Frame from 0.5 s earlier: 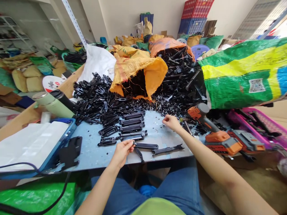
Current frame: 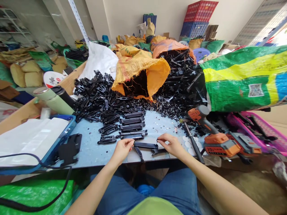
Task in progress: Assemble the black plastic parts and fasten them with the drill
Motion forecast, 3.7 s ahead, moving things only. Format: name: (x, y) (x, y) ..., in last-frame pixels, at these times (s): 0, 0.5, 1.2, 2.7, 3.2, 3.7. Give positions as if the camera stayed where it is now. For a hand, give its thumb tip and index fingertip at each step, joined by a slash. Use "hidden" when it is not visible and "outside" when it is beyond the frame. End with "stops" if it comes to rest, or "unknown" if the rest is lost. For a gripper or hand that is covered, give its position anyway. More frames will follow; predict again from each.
orange and gray cordless drill: (211, 130) (211, 130) (211, 130) (210, 132) (170, 107) (138, 103)
flat black plastic bar: (146, 145) (147, 146) (149, 150) (138, 147) (138, 147) hidden
long forked black plastic arm: (164, 150) (164, 150) (161, 155) (138, 150) (138, 150) hidden
left hand: (135, 141)/(135, 141) (135, 147)/(138, 141) (153, 157)/(148, 146) (146, 120)/(139, 114) unknown
right hand: (160, 141)/(158, 141) (160, 145)/(156, 144) (162, 157)/(168, 151) (193, 118)/(197, 127) (157, 112)/(153, 108) (132, 111)/(133, 110)

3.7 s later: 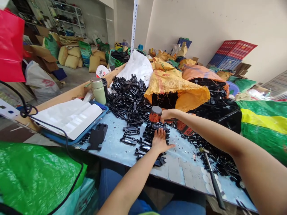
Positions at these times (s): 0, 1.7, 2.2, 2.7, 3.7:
orange and gray cordless drill: (172, 119) (165, 146) (182, 136) (195, 128) (197, 142)
left hand: (175, 146)/(164, 131) (174, 158)/(165, 141) (170, 152)/(163, 138) (166, 142)/(160, 130) (170, 158)/(163, 141)
right hand: (163, 124)/(163, 123) (157, 155)/(155, 151) unknown

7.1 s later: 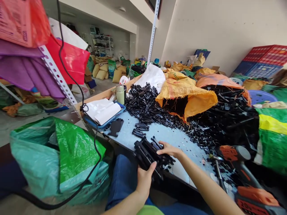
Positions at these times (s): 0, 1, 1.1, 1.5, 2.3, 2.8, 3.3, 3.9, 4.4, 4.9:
bunch of assembled black plastic brackets: (151, 156) (63, 146) (70, 148) (70, 155) hidden hidden hidden hidden hidden hidden
open green and teal woven sack: (61, 158) (61, 158) (61, 158) (68, 164) (92, 135) stops
short black plastic link: (139, 135) (139, 135) (139, 135) (139, 135) (139, 135) (143, 135) (147, 143) (149, 143) (152, 143) (158, 145)
flat black plastic bar: hidden hidden hidden hidden hidden hidden hidden hidden (173, 151) (167, 153)
left hand: (155, 163)/(146, 155) (56, 137)/(62, 141) (68, 141)/(68, 145) (77, 161)/(72, 170) (125, 151)/(127, 147) (146, 137)/(147, 134) (150, 143)/(149, 142) (150, 143)/(150, 141) (156, 142)/(153, 139) (162, 143)/(160, 140)
right hand: (157, 154)/(155, 146) (72, 135)/(80, 138) (81, 138)/(93, 134) (93, 173)/(97, 169) (136, 147)/(136, 144) (169, 152)/(167, 153) (167, 128)/(166, 129) (167, 107)/(168, 105) (177, 161)/(175, 151) (165, 157)/(165, 149)

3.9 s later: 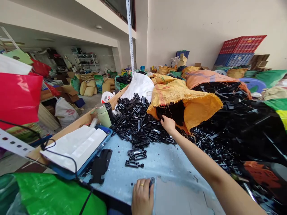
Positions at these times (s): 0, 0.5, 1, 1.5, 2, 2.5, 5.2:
short black plastic link: (150, 184) (155, 183) (163, 188) (168, 194) (173, 193) hidden hidden
flat black plastic bar: hidden (187, 191) (179, 199) (188, 202) (184, 201) (181, 205) (177, 201)
left hand: (151, 185)/(151, 181) (159, 184)/(155, 176) (169, 190)/(164, 178) (174, 197)/(172, 182) (176, 196)/(176, 181) (169, 198)/(168, 181) (181, 207)/(178, 194)
right hand: (162, 121)/(163, 117) (197, 211)/(189, 190) (179, 207)/(174, 191) (185, 199)/(175, 180) (185, 207)/(180, 183) (198, 155)/(195, 149) unknown

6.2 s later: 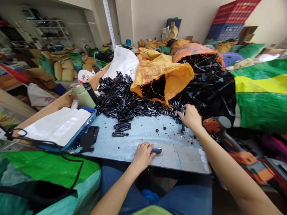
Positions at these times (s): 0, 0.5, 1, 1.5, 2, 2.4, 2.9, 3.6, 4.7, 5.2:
short black plastic link: hidden hidden hidden hidden (145, 162) (146, 164) (150, 160) hidden hidden hidden
flat black plastic bar: (152, 150) (151, 150) (144, 153) (149, 152) (150, 152) (150, 152) (155, 148) (157, 132) (150, 129) (150, 129)
long forked black plastic arm: (183, 121) (177, 137) (167, 157) (170, 153) (170, 154) (170, 154) (167, 153) (157, 134) (150, 126) (150, 126)
short black plastic link: hidden hidden hidden hidden hidden hidden hidden hidden (139, 117) (149, 142)
flat black plastic bar: hidden hidden hidden hidden hidden hidden hidden hidden (164, 141) (160, 147)
black-headed screw: (157, 131) (157, 131) (157, 131) (157, 131) (137, 145) (140, 152) hidden hidden hidden hidden
black-headed screw: (165, 128) (165, 128) (165, 128) (165, 128) (164, 143) (160, 148) hidden hidden hidden hidden
left hand: (154, 155)/(154, 146) (154, 152)/(156, 148) (163, 163)/(160, 148) (164, 142)/(159, 138) (140, 144)/(140, 143) (140, 155)/(142, 151) (156, 153)/(154, 147) (161, 137)/(156, 129) (141, 117)/(138, 116) (151, 142)/(152, 136)
right hand: (180, 116)/(185, 112) (177, 141)/(175, 136) (168, 160)/(170, 157) (167, 144)/(167, 141) (167, 141)/(164, 141) (161, 149)/(161, 150) (168, 155)/(175, 152) (153, 110)/(152, 109) (172, 145)/(170, 140) (159, 141)/(154, 133)

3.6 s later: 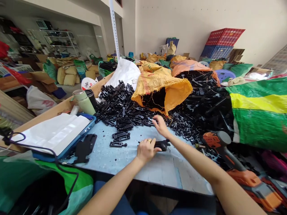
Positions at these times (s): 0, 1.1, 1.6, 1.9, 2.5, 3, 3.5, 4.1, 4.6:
flat black plastic bar: (157, 144) (150, 140) stops
long forked black plastic arm: (157, 146) (150, 137) stops
short black plastic link: hidden (140, 127) (149, 155) (152, 156) (149, 152) (151, 164) (154, 176) (156, 177) (152, 178)
flat black plastic bar: hidden (164, 154) (161, 161) (159, 161) (155, 155) (158, 164) (155, 163) (158, 164) (152, 163)
long forked black plastic arm: hidden hidden hidden hidden hidden hidden (202, 135) (170, 163) (176, 177)
left hand: (162, 150)/(156, 140) (142, 127)/(139, 125) (151, 155)/(153, 148) (152, 155)/(154, 146) (149, 151)/(149, 145) (154, 165)/(162, 160) (160, 161)/(160, 152) (160, 150)/(157, 144) (161, 166)/(164, 162)
right hand: (153, 120)/(153, 119) (173, 159)/(171, 153) (159, 154)/(154, 145) (159, 161)/(157, 147) (154, 158)/(152, 146) (192, 119)/(192, 120) (197, 125)/(194, 124) (201, 187)/(167, 172) (179, 180)/(179, 174)

